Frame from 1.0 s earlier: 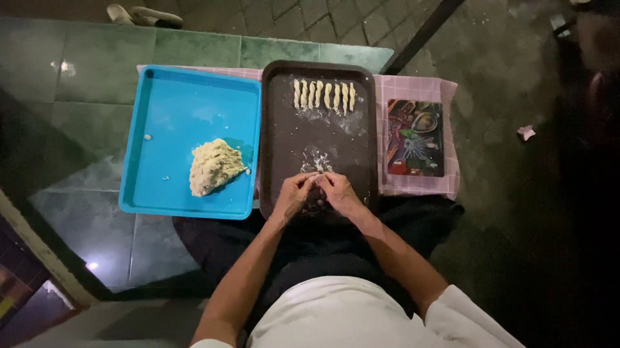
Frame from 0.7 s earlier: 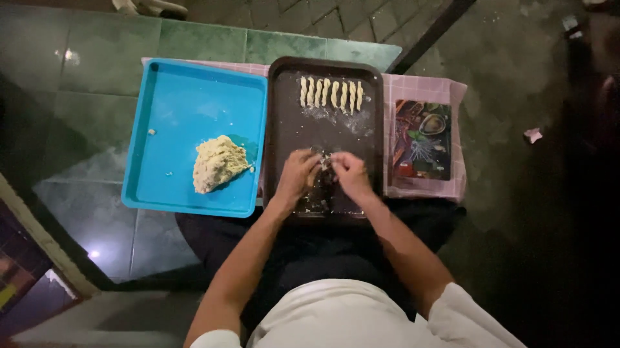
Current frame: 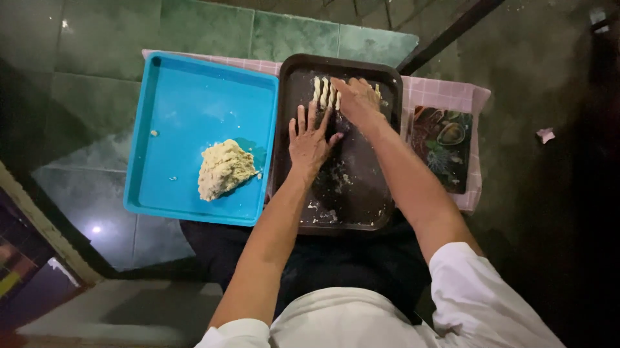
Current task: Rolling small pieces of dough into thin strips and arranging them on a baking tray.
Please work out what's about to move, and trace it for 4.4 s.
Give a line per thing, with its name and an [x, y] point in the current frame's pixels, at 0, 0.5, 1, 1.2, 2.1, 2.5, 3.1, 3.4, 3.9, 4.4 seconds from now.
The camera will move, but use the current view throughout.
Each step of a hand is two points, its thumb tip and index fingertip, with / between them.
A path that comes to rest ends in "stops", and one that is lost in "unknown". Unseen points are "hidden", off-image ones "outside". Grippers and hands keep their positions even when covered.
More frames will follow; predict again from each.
left hand: [340, 137]/[329, 108] [338, 137]/[329, 109] [339, 136]/[325, 108] [339, 136]/[325, 108] [323, 179]/[323, 171] [301, 192]/[304, 184] [241, 171]/[220, 152] [242, 163]/[219, 143] [239, 159]/[217, 142] [240, 158]/[217, 142]
right hand: [338, 93]/[339, 100] [345, 80]/[335, 73] [352, 93]/[332, 82] [347, 86]/[350, 88] [337, 195]/[327, 190] [361, 149]/[358, 139] [326, 193]/[325, 190] [315, 162]/[313, 156] [311, 121]/[318, 99] [308, 118]/[319, 99]

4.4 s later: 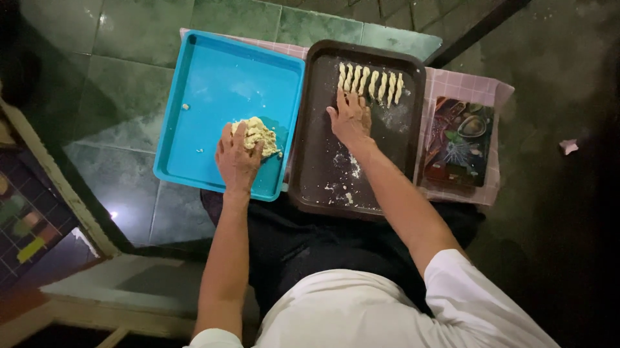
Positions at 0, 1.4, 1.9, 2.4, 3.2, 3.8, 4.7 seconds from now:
left hand: [262, 140]/[242, 123] [259, 139]/[240, 121] [249, 132]/[240, 119] [240, 130]/[241, 122] [244, 133]/[244, 125] [247, 133]/[243, 125] [332, 130]/[323, 106]
right hand: [328, 108]/[341, 90] [328, 113]/[338, 96] [302, 132]/[303, 132] [252, 138]/[248, 130] [275, 145]/[266, 143] [268, 142]/[260, 131] [347, 157]/[345, 150]

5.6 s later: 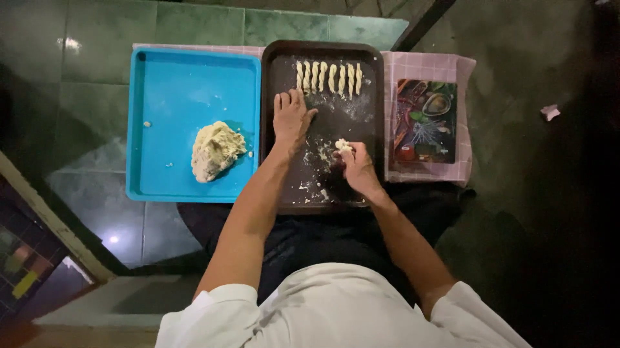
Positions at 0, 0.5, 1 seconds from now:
left hand: [317, 108]/[297, 87] [337, 148]/[339, 135] [338, 157]/[338, 154]

